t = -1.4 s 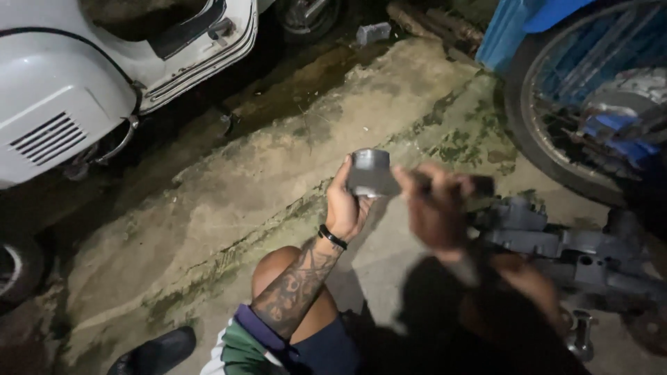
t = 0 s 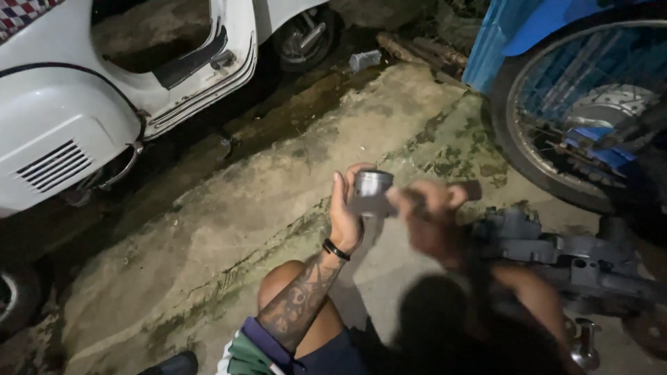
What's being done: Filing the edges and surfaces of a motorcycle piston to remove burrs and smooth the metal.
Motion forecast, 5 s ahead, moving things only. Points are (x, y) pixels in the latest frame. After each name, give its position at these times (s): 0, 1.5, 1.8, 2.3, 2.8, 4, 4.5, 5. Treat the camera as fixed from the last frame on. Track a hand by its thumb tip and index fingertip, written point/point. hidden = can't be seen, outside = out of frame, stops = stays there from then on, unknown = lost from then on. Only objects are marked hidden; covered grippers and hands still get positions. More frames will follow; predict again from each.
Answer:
silver motorcycle piston: (373, 192) (415, 209) (415, 208) (406, 204) (389, 203) (391, 205) (394, 204) (399, 213)
flat dark metal file: (415, 199) (439, 189) (441, 193) (446, 192) (432, 191) stops
left hand: (336, 172)/(374, 165) (409, 207)/(405, 178) (410, 206)/(406, 177) (390, 186)/(405, 178) (374, 175)/(389, 179) (378, 175)/(394, 180) (383, 176)/(398, 183) (387, 186)/(407, 194)
right hand: (400, 202)/(393, 186) (450, 195)/(452, 165) (444, 201)/(454, 168) (438, 202)/(448, 166) (423, 208)/(429, 175) (428, 208)/(427, 173) stops

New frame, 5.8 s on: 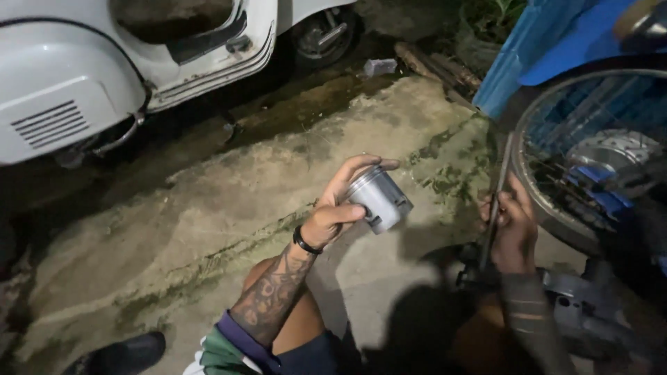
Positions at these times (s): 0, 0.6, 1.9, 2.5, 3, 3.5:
silver motorcycle piston: (379, 199) (365, 208) (364, 210) (375, 200) (388, 192) (398, 201)
flat dark metal file: (496, 203) (486, 203) (484, 202) (478, 202) (470, 207) (494, 216)
left hand: (360, 216)/(376, 157) (352, 218)/(361, 156) (344, 212)/(363, 162) (371, 207)/(373, 162) (393, 213)/(385, 171) (393, 223)/(389, 191)
right hand: (505, 194)/(510, 174) (492, 193)/(498, 173) (490, 195)/(494, 172) (485, 195)/(487, 175) (469, 211)/(474, 178) (500, 219)/(507, 190)

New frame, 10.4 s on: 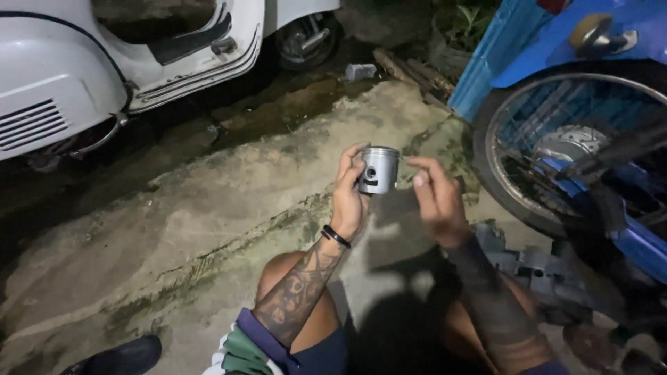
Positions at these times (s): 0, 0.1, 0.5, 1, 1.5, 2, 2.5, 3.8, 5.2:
silver motorcycle piston: (378, 171) (384, 179) (392, 193) (387, 197) (384, 199) (381, 199) (387, 199) (393, 204) (395, 203)
flat dark metal file: (419, 196) (422, 205) (439, 201) (461, 194) (430, 208) (457, 185) (427, 211) (471, 198) (441, 214)
left hand: (362, 166)/(365, 143) (365, 170)/(368, 148) (381, 187)/(394, 159) (373, 176)/(389, 164) (368, 179)/(384, 181) (366, 176)/(383, 180) (374, 178)/(388, 186) (380, 190)/(386, 176) (381, 196)/(391, 175)
right hand: (421, 179)/(409, 162) (414, 187)/(409, 172) (432, 188)/(430, 175) (448, 180)/(453, 171) (416, 188)/(421, 182) (444, 169)/(447, 164) (413, 192)/(419, 181) (458, 183)/(459, 179) (432, 195)/(436, 190)

